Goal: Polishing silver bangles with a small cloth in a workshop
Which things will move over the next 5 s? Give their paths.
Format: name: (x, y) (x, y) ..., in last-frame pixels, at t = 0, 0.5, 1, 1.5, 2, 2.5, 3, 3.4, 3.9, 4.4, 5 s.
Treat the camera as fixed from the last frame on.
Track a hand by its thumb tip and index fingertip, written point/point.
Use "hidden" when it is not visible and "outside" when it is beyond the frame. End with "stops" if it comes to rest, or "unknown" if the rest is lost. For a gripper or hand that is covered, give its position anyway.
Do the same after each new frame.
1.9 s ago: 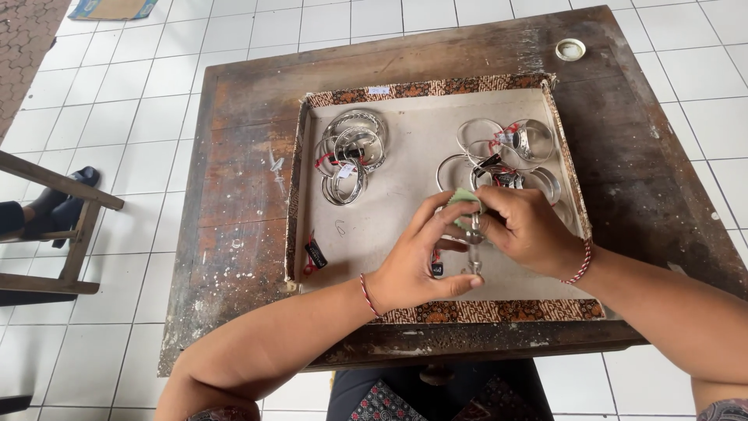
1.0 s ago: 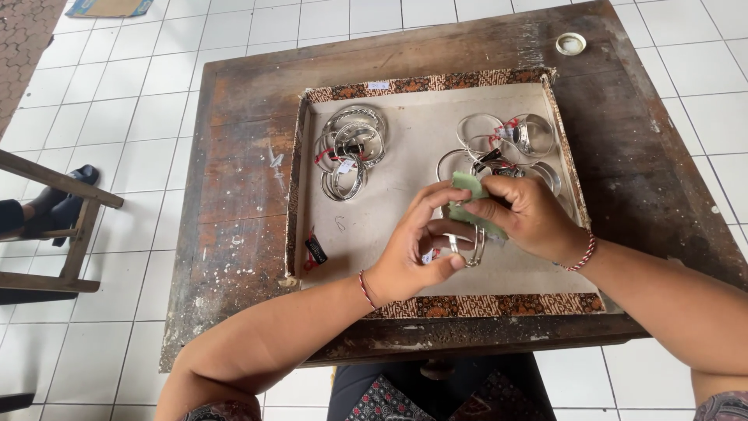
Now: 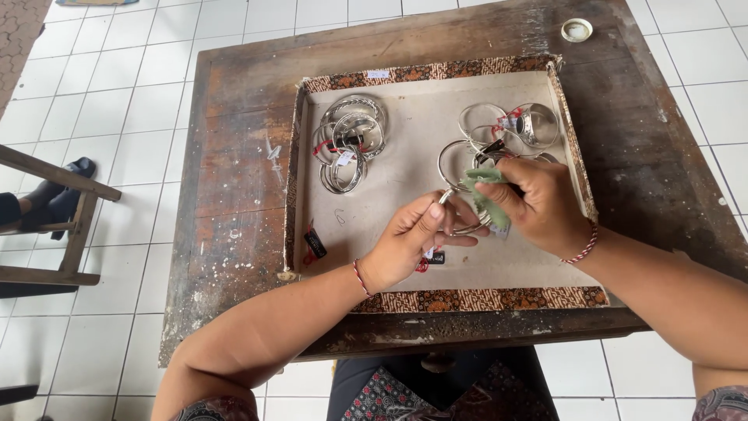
small green polishing cloth: (489, 193) (479, 185) (482, 191) (482, 190) (480, 178) (490, 200) (476, 208) (470, 222) (481, 209) (469, 197) (468, 202)
silver multi-band bangle with tags: (464, 213) (466, 215) (468, 213) (468, 209) (462, 207) (452, 203) (450, 202) (450, 209) (463, 216) (469, 223) (472, 231)
left hand: (440, 207)/(450, 236) (470, 241)/(467, 244) (467, 235)/(464, 242) (463, 225)/(466, 234) (452, 219)/(455, 236) (419, 186)/(437, 207) (477, 237)/(437, 151) (474, 240)/(443, 154) (470, 250)/(458, 167) (479, 258)/(461, 177) (483, 266)/(467, 184)
right hand: (476, 176)/(491, 195) (478, 182)/(484, 189) (479, 179)/(486, 190) (484, 180)/(478, 177) (474, 183)/(478, 180) (485, 189)/(477, 192) (462, 205)/(463, 213) (461, 222)/(461, 229) (494, 176)/(483, 208) (468, 193)/(474, 181) (468, 193)/(477, 176)

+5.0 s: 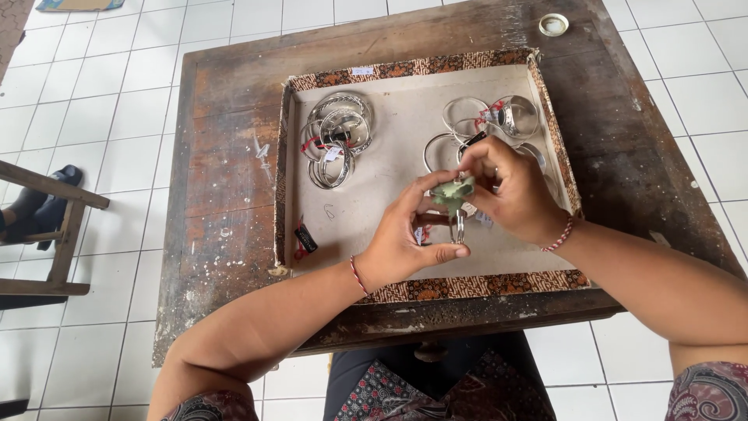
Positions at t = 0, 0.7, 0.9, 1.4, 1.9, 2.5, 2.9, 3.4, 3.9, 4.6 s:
small green polishing cloth: (453, 193) (455, 199) (452, 200) (452, 182) (462, 160) (463, 182) (444, 211) (443, 216) (447, 224) (441, 222)
silver multi-band bangle with tags: (457, 220) (460, 223) (459, 223) (446, 209) (442, 211) (441, 193) (449, 215) (450, 228) (456, 233) (456, 232)
left hand: (468, 254)/(451, 175) (470, 258)/(454, 174) (471, 254)/(452, 174) (460, 254)/(435, 164) (456, 260)/(431, 165) (458, 229)/(427, 153) (466, 246)/(441, 165) (474, 248)/(457, 174) (469, 243)/(467, 192) (475, 263)/(461, 185)
right hand: (452, 184)/(461, 167) (455, 184)/(467, 176) (451, 184)/(474, 173) (476, 177)/(460, 178) (467, 159)/(471, 158) (480, 170)/(469, 171) (450, 185)/(449, 178) (444, 195)/(445, 195) (441, 207)/(443, 213) (445, 199)/(456, 203)

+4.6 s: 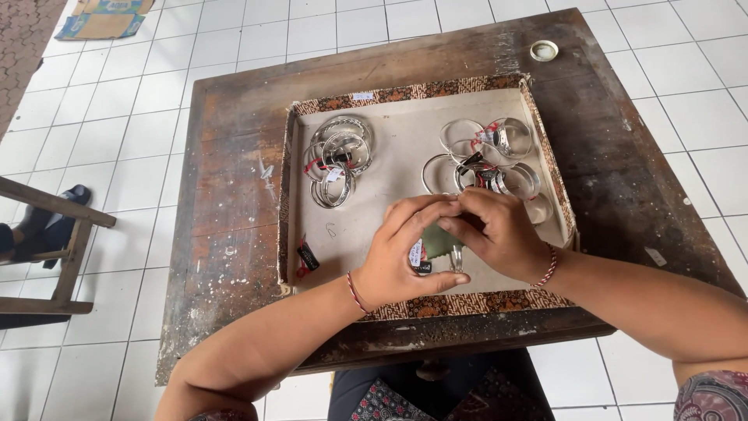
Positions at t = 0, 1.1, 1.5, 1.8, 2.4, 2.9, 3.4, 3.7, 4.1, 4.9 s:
small green polishing cloth: (439, 240) (462, 211) (447, 237) (440, 238) (434, 237) (435, 235) (432, 244) (433, 244) (442, 220) (430, 231)
silver multi-band bangle with tags: (453, 250) (436, 205) (440, 207) (435, 208) (433, 207) (435, 207) (425, 203) stops
left hand: (473, 280)/(457, 205) (425, 208)/(430, 178) (452, 242)/(430, 171) (452, 241)/(426, 169) (448, 240)/(427, 170) (445, 242)/(422, 170) (420, 214)/(419, 169) (413, 210)/(424, 175) (415, 207)/(428, 186) (427, 215)/(427, 178)
right hand: (443, 218)/(454, 221) (473, 195)/(467, 207) (451, 220)/(446, 219) (444, 231)/(438, 222) (442, 233)/(445, 230) (440, 237)/(447, 229) (440, 238)/(436, 222) (434, 240)/(437, 223) (446, 222)/(448, 197) (432, 233)/(439, 238)

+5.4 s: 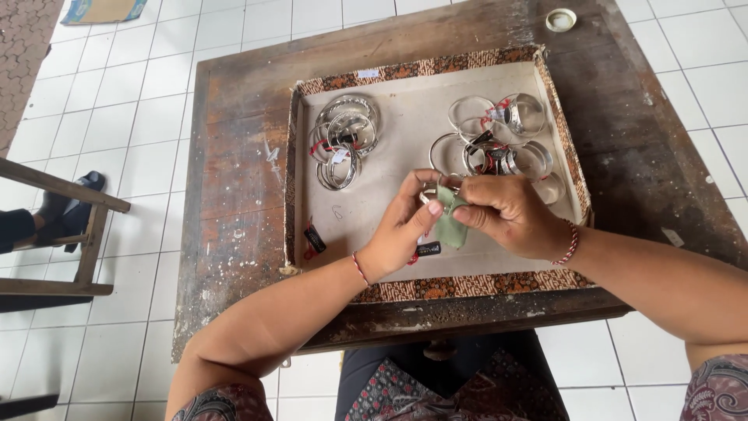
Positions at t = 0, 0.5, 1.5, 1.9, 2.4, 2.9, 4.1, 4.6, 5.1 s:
small green polishing cloth: (450, 219) (446, 192) (452, 201) (462, 209) (469, 216) (459, 202) (445, 191) (458, 207) (463, 217)
left hand: (434, 205)/(443, 180) (423, 192)/(441, 180) (433, 194)/(444, 176) (441, 199)/(457, 180) (440, 194)/(451, 174) (437, 194)/(454, 168) (426, 182)/(447, 166) (413, 185)/(438, 160) (421, 193)/(439, 162)
right hand: (454, 208)/(472, 223) (457, 213)/(447, 187) (451, 213)/(466, 215) (452, 216)/(462, 222) (457, 192)/(469, 211) (456, 206)/(450, 196) (466, 217)/(450, 201) (455, 211)/(451, 207) (458, 221)/(449, 220)

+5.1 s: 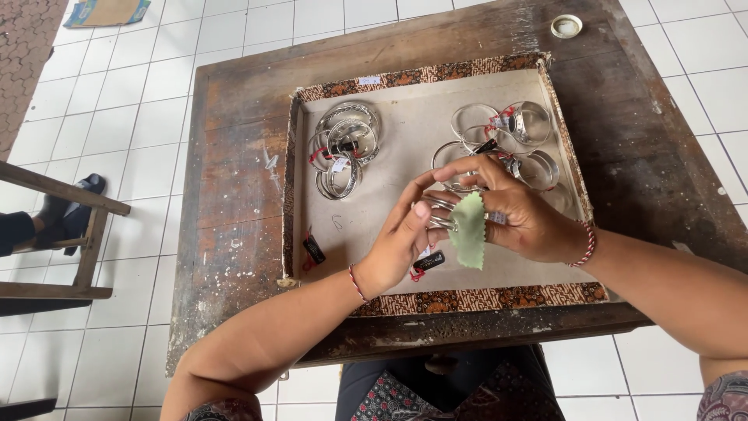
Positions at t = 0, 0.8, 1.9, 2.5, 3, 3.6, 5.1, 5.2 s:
small green polishing cloth: (469, 230) (463, 245) (465, 223) (460, 223) (466, 219) (461, 220) (455, 220) (453, 218)
left hand: (426, 204)/(444, 171) (450, 220)/(446, 186) (437, 207)/(439, 219) (427, 200)/(432, 214) (414, 187)/(424, 208) (449, 217)/(450, 219) (427, 199)/(427, 216) (431, 204)/(428, 219)
right hand: (464, 235)/(454, 232) (452, 246)/(450, 241) (462, 217)/(456, 225) (455, 229)/(453, 221) (465, 226)/(461, 216) (460, 231)/(463, 223) (450, 230)/(451, 221) (450, 230)/(451, 220)

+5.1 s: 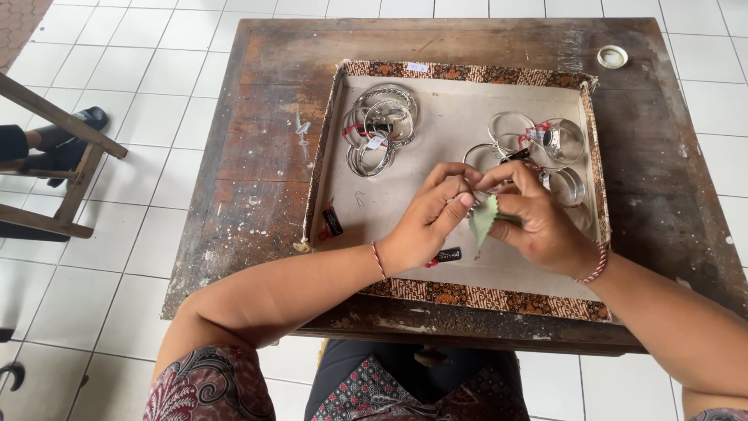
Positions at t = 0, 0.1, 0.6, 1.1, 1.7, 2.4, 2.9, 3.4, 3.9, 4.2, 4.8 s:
small green polishing cloth: (484, 219) (483, 216) (493, 215) (497, 210) (500, 194) (498, 221) (495, 231) (501, 231) (503, 214) (494, 224) (508, 208)
silver multi-band bangle with tags: (471, 198) (474, 196) (474, 210) (478, 206) (484, 206) (481, 208) (486, 207) (487, 213) (482, 207) (485, 203) (487, 202)
left hand: (467, 192)/(460, 209) (471, 197)/(461, 212) (462, 187)/(468, 213) (462, 190)/(464, 216) (478, 202)/(476, 214) (475, 202)/(478, 217) (480, 213)/(481, 226) (483, 212)/(486, 226) (472, 201)/(483, 221) (478, 212)/(479, 224) (471, 199)/(482, 216)
right hand: (479, 226)/(479, 219) (480, 226)/(480, 218) (495, 217)/(495, 218) (496, 220)/(484, 209) (501, 200)/(515, 177) (496, 218)/(509, 226) (489, 228)/(501, 239) (493, 224)/(508, 233) (505, 215)/(512, 217) (491, 221)/(504, 226) (514, 203)/(512, 205)

